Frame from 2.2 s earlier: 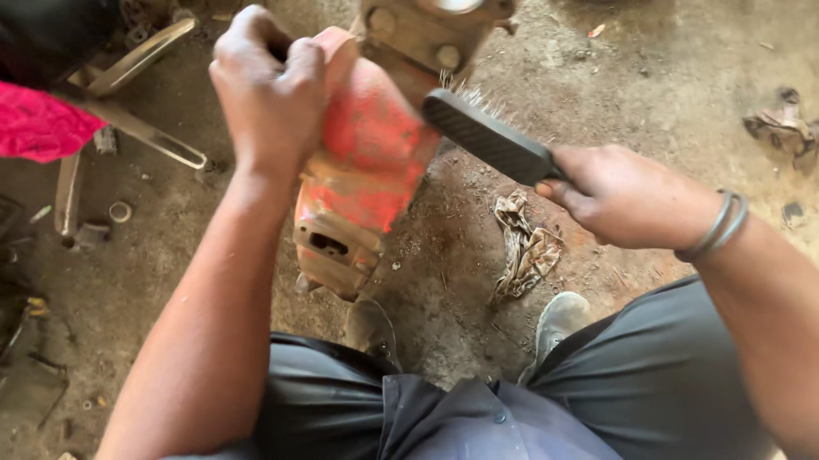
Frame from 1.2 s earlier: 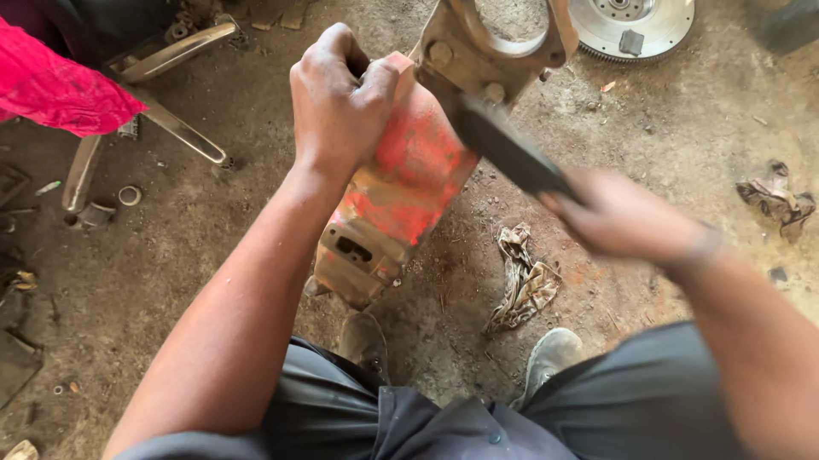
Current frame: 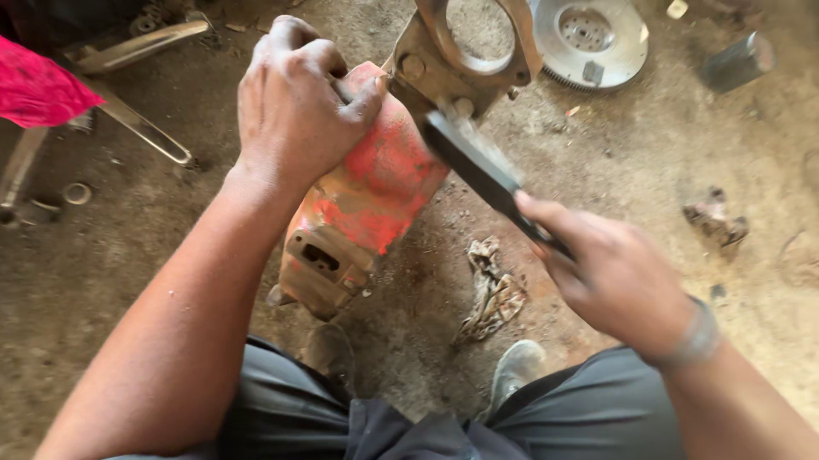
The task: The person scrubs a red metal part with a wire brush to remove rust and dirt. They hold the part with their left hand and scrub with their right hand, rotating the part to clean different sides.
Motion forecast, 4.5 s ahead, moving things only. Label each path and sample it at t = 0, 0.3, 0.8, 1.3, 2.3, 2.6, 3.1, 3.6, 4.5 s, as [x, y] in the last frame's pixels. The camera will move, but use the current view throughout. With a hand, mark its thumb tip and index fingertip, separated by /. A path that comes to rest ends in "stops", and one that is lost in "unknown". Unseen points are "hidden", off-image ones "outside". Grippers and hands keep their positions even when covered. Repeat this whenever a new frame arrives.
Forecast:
black wire brush: [496, 181] [457, 142] [458, 141] [451, 128] [485, 140] [511, 171] [491, 154] [480, 133] [482, 158]
right hand: [529, 247]/[518, 195] [494, 207]/[489, 169] [505, 207]/[495, 174] [490, 188]/[483, 144] [530, 186]/[511, 136] [558, 211]/[539, 162] [524, 196]/[516, 149] [526, 181]/[517, 138] [532, 230]/[503, 164]

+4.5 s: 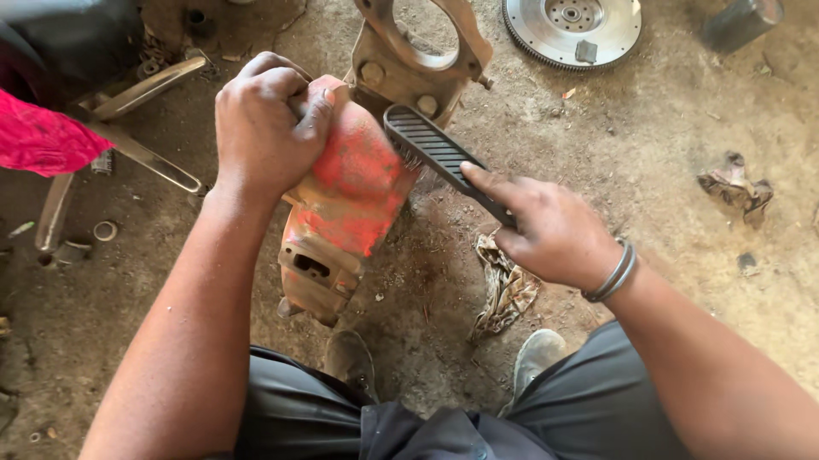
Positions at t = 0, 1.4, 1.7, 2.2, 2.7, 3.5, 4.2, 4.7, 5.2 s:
black wire brush: [450, 161] [488, 163] [400, 104] [403, 115] [400, 114] [460, 152] [480, 170] [479, 170] [440, 146]
right hand: [507, 227]/[471, 165] [514, 197]/[501, 159] [440, 158]/[432, 117] [440, 163]/[433, 117] [444, 171]/[439, 126] [494, 202]/[486, 155] [504, 213]/[493, 163] [500, 212]/[492, 164] [475, 193]/[467, 144]

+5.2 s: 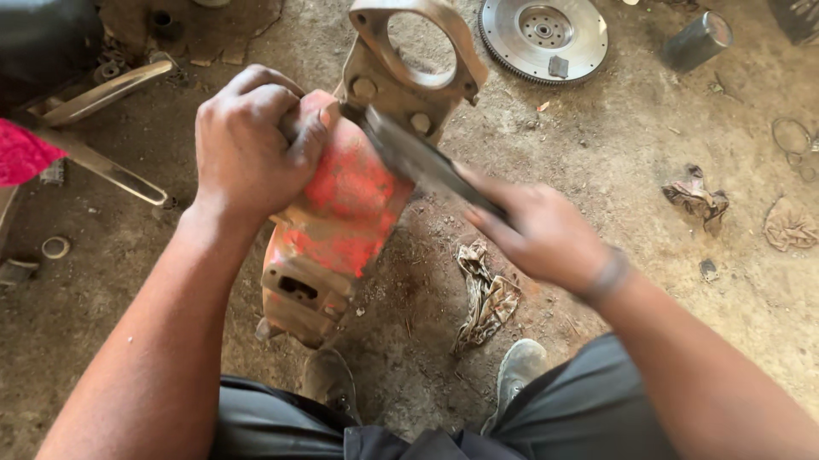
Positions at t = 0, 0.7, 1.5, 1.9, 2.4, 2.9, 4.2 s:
black wire brush: [435, 166] [481, 204] [403, 140] [457, 184] [439, 167] [454, 178] [364, 89]
left hand: [320, 114]/[296, 120] [324, 114]/[300, 125] [318, 114]/[302, 114] [324, 112]/[305, 119] [316, 112]/[305, 112] [326, 111]/[312, 111] [269, 92]/[278, 80]
right hand: [471, 215]/[461, 164] [500, 249]/[491, 191] [449, 200]/[445, 150] [486, 228]/[482, 180] [480, 204]/[470, 171] [479, 210]/[471, 167] [393, 157]/[392, 104]

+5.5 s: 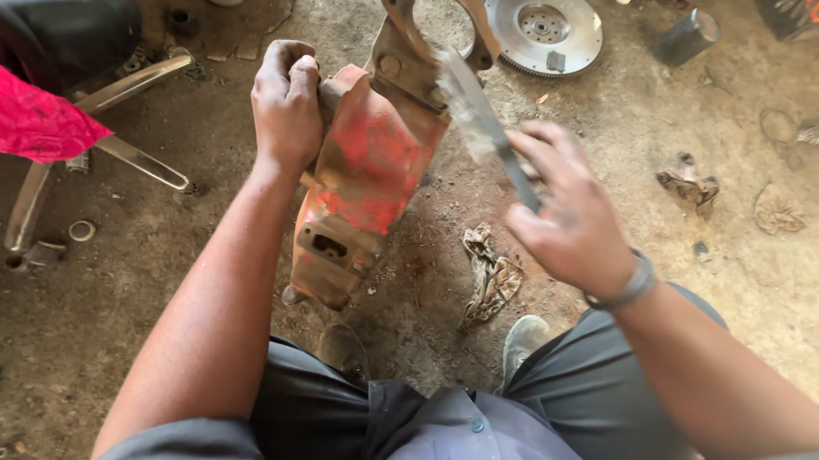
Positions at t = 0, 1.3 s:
black wire brush: [486, 125] [381, 29]
right hand: [517, 209]/[508, 138] outside

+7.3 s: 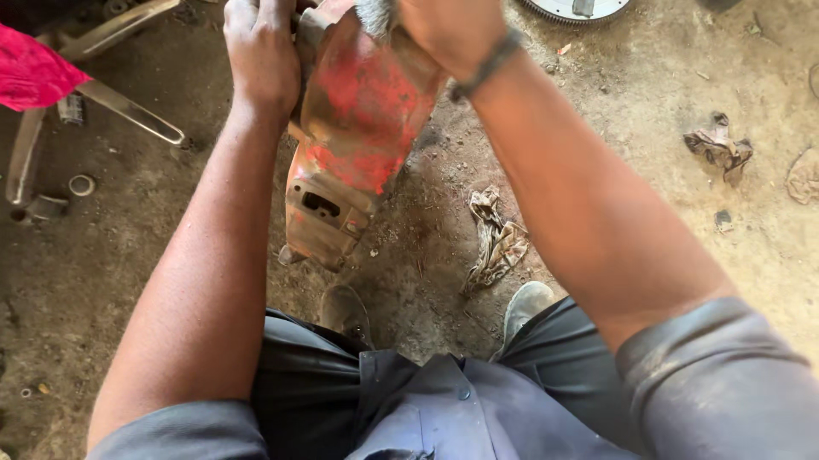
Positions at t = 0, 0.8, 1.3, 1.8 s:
rusty red metal housing: [369, 107] [357, 165] [376, 103] [395, 95]
black wire brush: hidden [315, 96] [321, 117] [333, 64]
left hand: [287, 30]/[292, 2] outside/[329, 1] outside/[331, 1] outside/[333, 3]

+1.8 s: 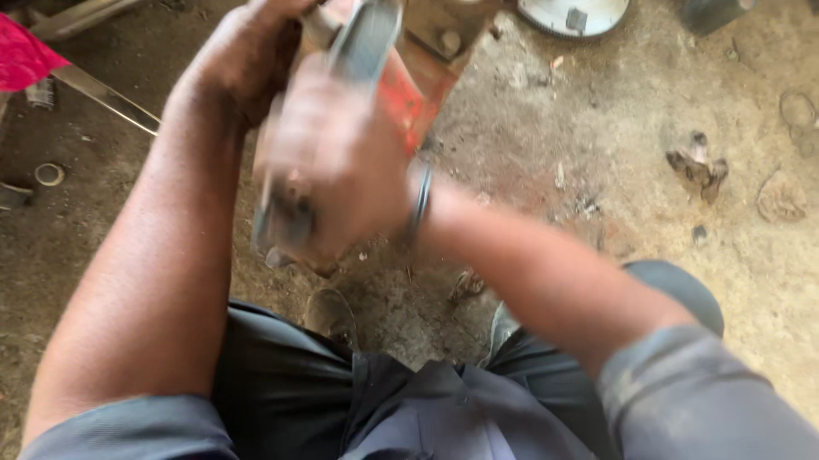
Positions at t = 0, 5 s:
rusty red metal housing: [402, 105] [389, 123]
left hand: outside/[343, 6] [305, 4]/[339, 46]

